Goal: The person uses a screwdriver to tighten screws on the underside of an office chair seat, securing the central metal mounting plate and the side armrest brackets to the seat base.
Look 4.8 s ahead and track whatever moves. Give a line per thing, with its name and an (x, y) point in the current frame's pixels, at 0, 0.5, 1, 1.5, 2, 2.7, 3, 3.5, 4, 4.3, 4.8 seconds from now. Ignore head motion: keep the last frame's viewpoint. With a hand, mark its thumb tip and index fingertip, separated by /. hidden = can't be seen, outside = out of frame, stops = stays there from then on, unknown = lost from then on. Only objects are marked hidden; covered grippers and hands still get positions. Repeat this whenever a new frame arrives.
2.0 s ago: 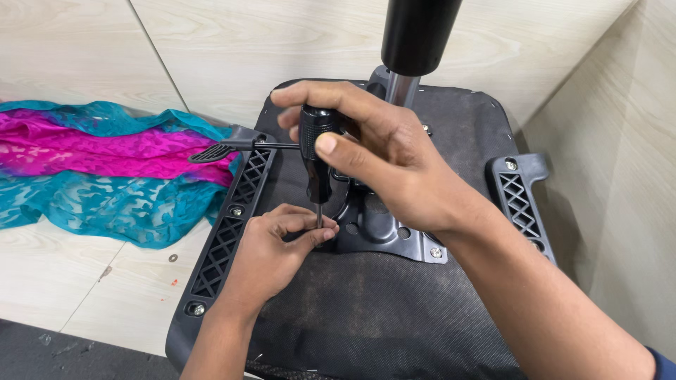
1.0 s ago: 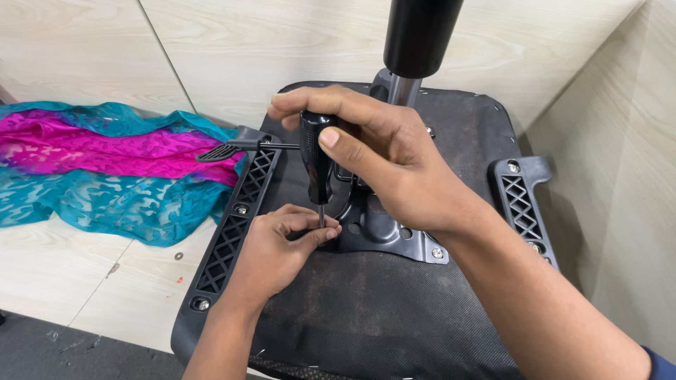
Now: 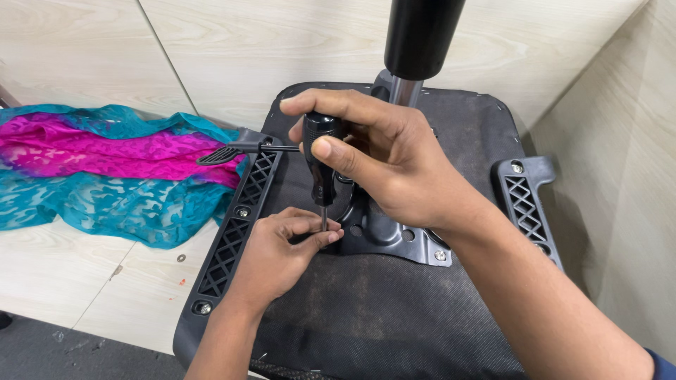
right hand: (313, 150)/(288, 107) (308, 154)/(294, 119) (320, 150)/(301, 110) (318, 147)/(297, 101) (316, 148)/(296, 109) (321, 150)/(305, 110) (344, 143)/(315, 104) (331, 151)/(306, 106) (329, 154)/(303, 109) (331, 151)/(301, 108) (340, 137)/(308, 100)

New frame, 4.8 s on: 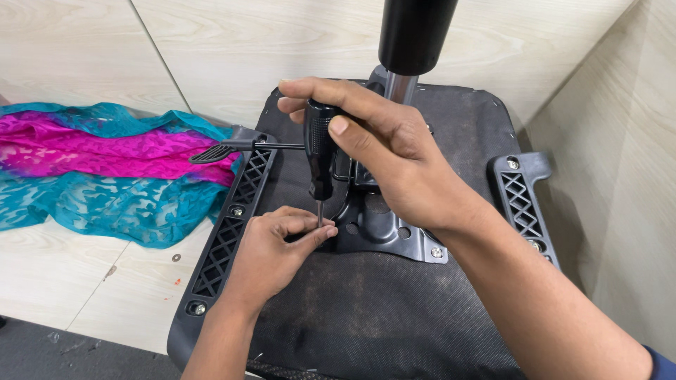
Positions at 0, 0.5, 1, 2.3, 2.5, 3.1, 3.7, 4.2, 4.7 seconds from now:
black-handled screwdriver: (320, 163) (319, 164) (319, 162) (324, 168) (324, 165) (331, 173) (323, 173) stops
right hand: (330, 129)/(298, 93) (318, 138)/(297, 106) (324, 141)/(298, 93) (313, 141)/(295, 101) (317, 139)/(295, 95) (322, 152)/(307, 118) (321, 150)/(293, 107) (327, 138)/(293, 92) (326, 143)/(291, 101)

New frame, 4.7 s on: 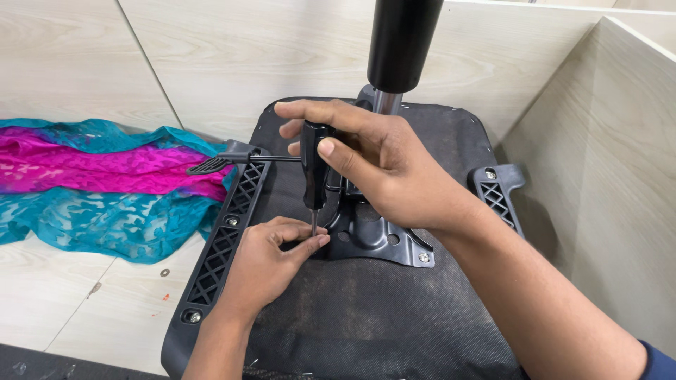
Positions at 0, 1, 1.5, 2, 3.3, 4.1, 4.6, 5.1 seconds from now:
left hand: (323, 240)/(324, 231) (286, 213)/(312, 213) (296, 234)/(308, 231) (294, 234)/(308, 229) (316, 237)/(312, 234) stops
right hand: (320, 151)/(289, 113) (325, 139)/(297, 109) (327, 151)/(306, 104) (327, 140)/(294, 111) (318, 146)/(290, 111) (303, 155)/(282, 133) (300, 156)/(281, 120) (300, 157)/(277, 126)

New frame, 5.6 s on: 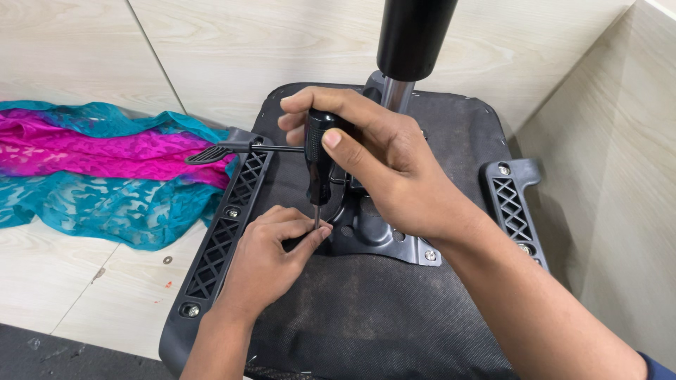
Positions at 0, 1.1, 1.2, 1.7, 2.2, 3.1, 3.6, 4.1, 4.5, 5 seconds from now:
left hand: (328, 234)/(321, 230) (327, 235)/(328, 231) (326, 236)/(325, 231) (329, 235)/(324, 233) (329, 236)/(328, 231) (327, 235)/(328, 230) (326, 240)/(327, 232) (301, 238)/(325, 214) (318, 241)/(328, 229) (326, 232)/(330, 228)
right hand: (329, 139)/(299, 109) (316, 153)/(298, 124) (315, 145)/(286, 110) (319, 146)/(291, 115) (317, 146)/(291, 119) (314, 152)/(284, 111) (324, 138)/(295, 99) (318, 140)/(290, 104) (326, 141)/(290, 97) (306, 155)/(274, 112)

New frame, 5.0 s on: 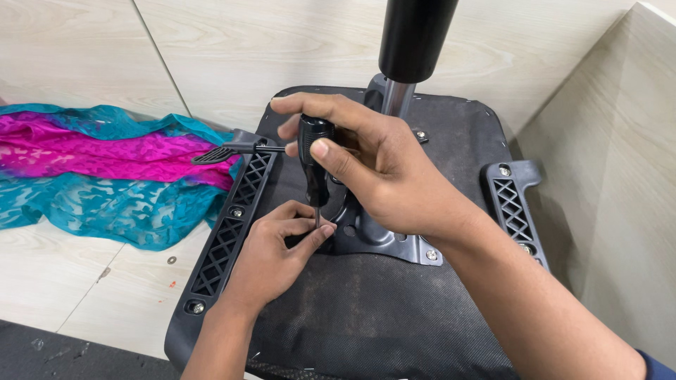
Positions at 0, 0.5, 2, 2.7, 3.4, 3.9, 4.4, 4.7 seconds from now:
black-handled screwdriver: (315, 172) (315, 174) (320, 181) (319, 171) (321, 178) (314, 182) (306, 181) (292, 184)
left hand: (328, 231)/(332, 227) (330, 230)/(332, 226) (328, 235)/(332, 229) (330, 233)/(332, 230) (331, 234)/(332, 229) (332, 235)/(332, 232) (333, 234)/(326, 231) (327, 237)/(315, 218)
right hand: (311, 151)/(280, 110) (304, 157)/(282, 120) (305, 160)/(288, 131) (316, 151)/(292, 110) (313, 159)/(293, 121) (303, 179)/(285, 141) (284, 168)/(264, 144) (255, 183)/(244, 144)

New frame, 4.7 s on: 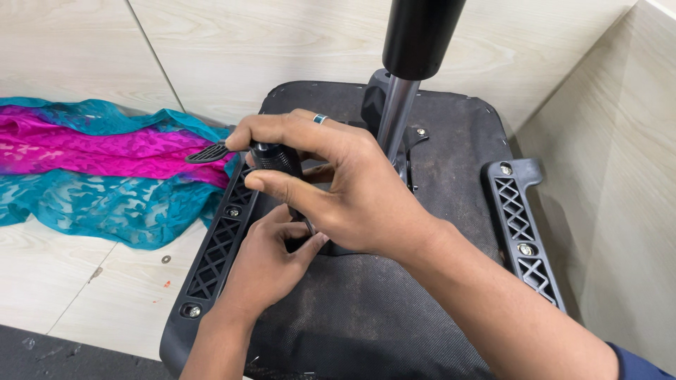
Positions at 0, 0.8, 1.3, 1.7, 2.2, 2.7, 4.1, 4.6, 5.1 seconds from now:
black-handled screwdriver: (288, 186) (301, 178) (319, 166) (324, 178) (310, 183) (306, 180) (315, 190) (303, 196) (323, 198)
left hand: (324, 237)/(311, 218) (328, 235)/(321, 233) (323, 243)/(316, 229) (318, 242)/(315, 232) (287, 239)/(291, 232) (241, 212)/(230, 237) (237, 202)/(225, 229) (240, 203)/(224, 223) (239, 207)/(220, 223)
right hand: (249, 184)/(238, 143) (279, 180)/(259, 129) (321, 145)/(294, 120) (310, 167)/(295, 155) (318, 192)/(325, 183) (314, 192)/(315, 177) (331, 204)/(321, 192) (325, 199)/(342, 174) (350, 167)/(370, 153)

